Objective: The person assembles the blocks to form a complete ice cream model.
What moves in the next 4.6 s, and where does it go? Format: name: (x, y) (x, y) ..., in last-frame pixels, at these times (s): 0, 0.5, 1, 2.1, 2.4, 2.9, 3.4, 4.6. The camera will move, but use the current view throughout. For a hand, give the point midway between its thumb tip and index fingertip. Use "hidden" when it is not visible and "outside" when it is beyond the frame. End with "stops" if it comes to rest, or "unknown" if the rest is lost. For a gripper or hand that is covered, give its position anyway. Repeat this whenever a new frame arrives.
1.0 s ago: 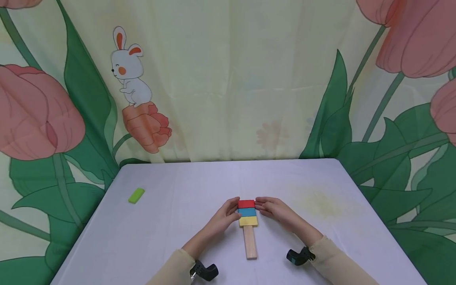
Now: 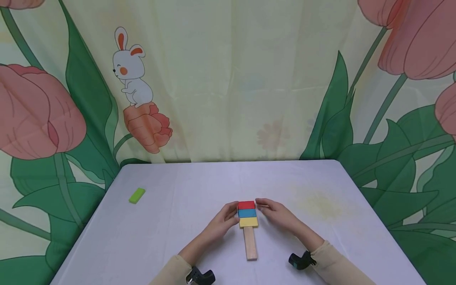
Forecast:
green rectangular block: (137, 196) (137, 196) (137, 196) (138, 195) (138, 193) (138, 193) (143, 192) (186, 187)
left hand: (241, 210) (222, 214) (182, 200) (140, 199) (140, 200) (143, 199) (149, 200) (192, 194)
right hand: (259, 207) (252, 227) (251, 232) unknown

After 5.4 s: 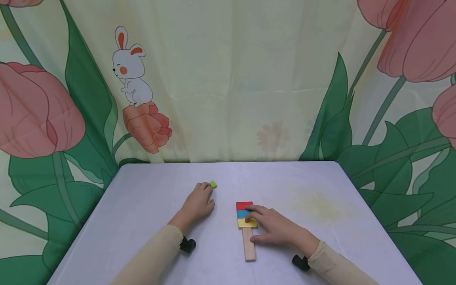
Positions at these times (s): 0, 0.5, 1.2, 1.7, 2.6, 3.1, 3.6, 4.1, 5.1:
green rectangular block: (209, 187) (220, 188) (234, 189) (240, 191) (241, 190) (242, 191) (242, 191) (242, 193) (244, 198)
left hand: (214, 195) (225, 197) (236, 198) (242, 200) (238, 193) (235, 194) (236, 194) (237, 197) (239, 205)
right hand: (250, 232) (249, 232) (249, 232) (250, 232) (251, 216) (259, 192) (258, 195) (259, 198) (261, 202)

